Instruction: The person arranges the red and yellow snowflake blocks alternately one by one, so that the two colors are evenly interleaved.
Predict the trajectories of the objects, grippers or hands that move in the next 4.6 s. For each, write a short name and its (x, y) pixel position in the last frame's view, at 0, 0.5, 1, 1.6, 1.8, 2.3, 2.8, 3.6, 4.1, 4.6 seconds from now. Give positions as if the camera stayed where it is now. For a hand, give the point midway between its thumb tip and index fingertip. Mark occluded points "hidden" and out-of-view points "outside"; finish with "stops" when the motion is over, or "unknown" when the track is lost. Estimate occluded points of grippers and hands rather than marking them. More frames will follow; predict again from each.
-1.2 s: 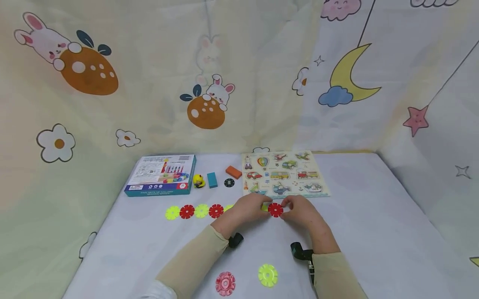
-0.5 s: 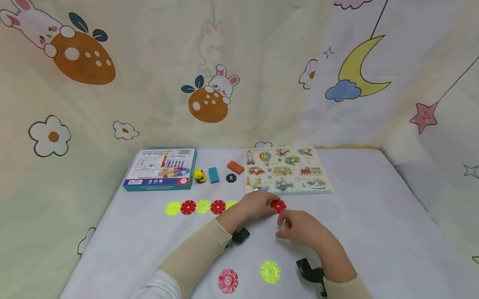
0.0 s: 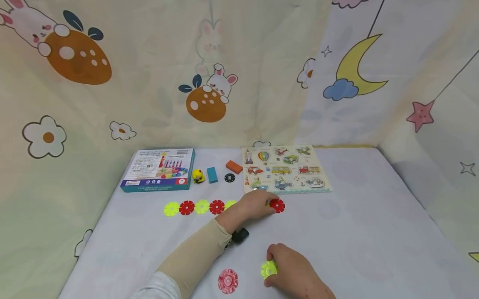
yellow snowflake block: (269, 270) (279, 259) (297, 204) (293, 206) (293, 205) (292, 205) (292, 207) (292, 207) (292, 207) hidden
red snowflake block: (228, 281) (228, 281) (228, 281) (228, 281) (228, 281) (228, 281) (228, 281) (224, 282) (229, 279) (283, 215)
left hand: (280, 207) (280, 208) (280, 208) (280, 209) (280, 209) (290, 206) stops
right hand: (268, 276) (280, 257) (298, 203) (299, 208) (299, 208) (298, 208) (287, 216) (230, 288) (231, 284) (281, 216)

